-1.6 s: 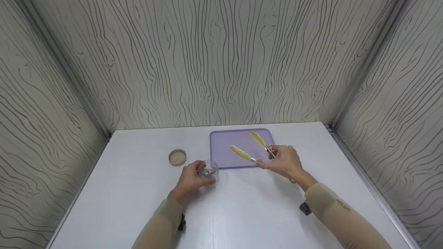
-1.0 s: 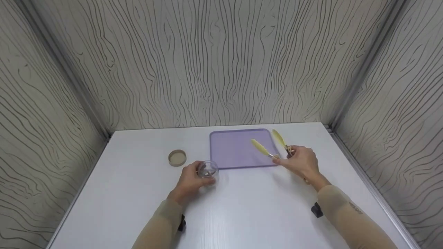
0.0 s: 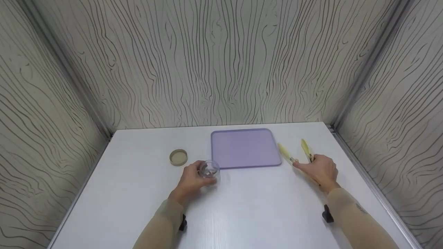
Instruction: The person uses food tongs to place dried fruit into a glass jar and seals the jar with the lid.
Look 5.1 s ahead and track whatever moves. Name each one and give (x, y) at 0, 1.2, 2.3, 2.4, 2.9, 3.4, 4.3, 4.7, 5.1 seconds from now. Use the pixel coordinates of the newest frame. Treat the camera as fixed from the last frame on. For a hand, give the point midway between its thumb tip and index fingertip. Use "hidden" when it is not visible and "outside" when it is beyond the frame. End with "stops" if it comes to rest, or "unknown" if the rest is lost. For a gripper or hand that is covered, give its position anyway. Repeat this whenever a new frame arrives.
left hand: (217, 177) (217, 178) (212, 176) (211, 174) (198, 166) (184, 163) stops
right hand: (306, 171) (309, 173) (287, 164) (283, 165) (260, 166) (236, 168) (215, 176) (211, 180) (211, 181)

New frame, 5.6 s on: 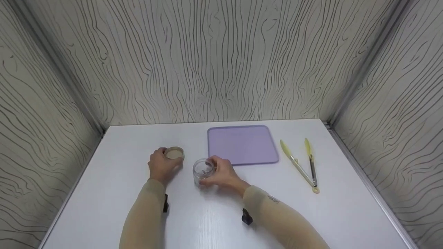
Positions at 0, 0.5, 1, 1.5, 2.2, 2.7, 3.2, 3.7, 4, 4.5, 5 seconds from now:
small glass jar: (204, 171) (209, 169) (218, 164) (229, 161) (233, 167) (236, 170) (238, 172) stops
round beige jar lid: (174, 154) (177, 155) (188, 152) (199, 154) (219, 162) (225, 167) (226, 169) (227, 169) stops
left hand: (179, 160) (184, 161) (195, 157) (209, 158) (226, 167) (233, 171) (235, 174) (236, 170) (234, 167) (238, 170) (236, 166)
right hand: (208, 178) (213, 176) (222, 171) (231, 167) (234, 175) (234, 177) (234, 180) (235, 178) stops

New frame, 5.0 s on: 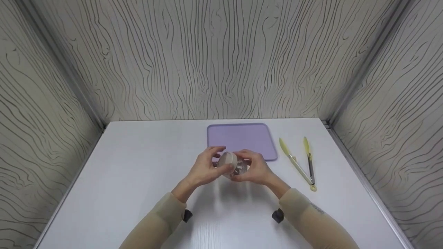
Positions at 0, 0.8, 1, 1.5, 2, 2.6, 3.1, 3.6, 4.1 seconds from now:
small glass jar: (239, 167) (238, 167) (239, 167) (239, 166) (241, 167) (240, 168) (239, 172) (237, 177) (238, 180)
round beige jar lid: (228, 163) (227, 164) (228, 164) (228, 162) (230, 163) (236, 158) (236, 163) (236, 170) (237, 173)
left hand: (235, 163) (235, 166) (236, 167) (235, 165) (238, 167) (239, 164) (242, 168) (242, 176) (243, 180)
right hand: (236, 173) (234, 173) (235, 174) (236, 171) (237, 173) (242, 169) (242, 176) (242, 182) (243, 186)

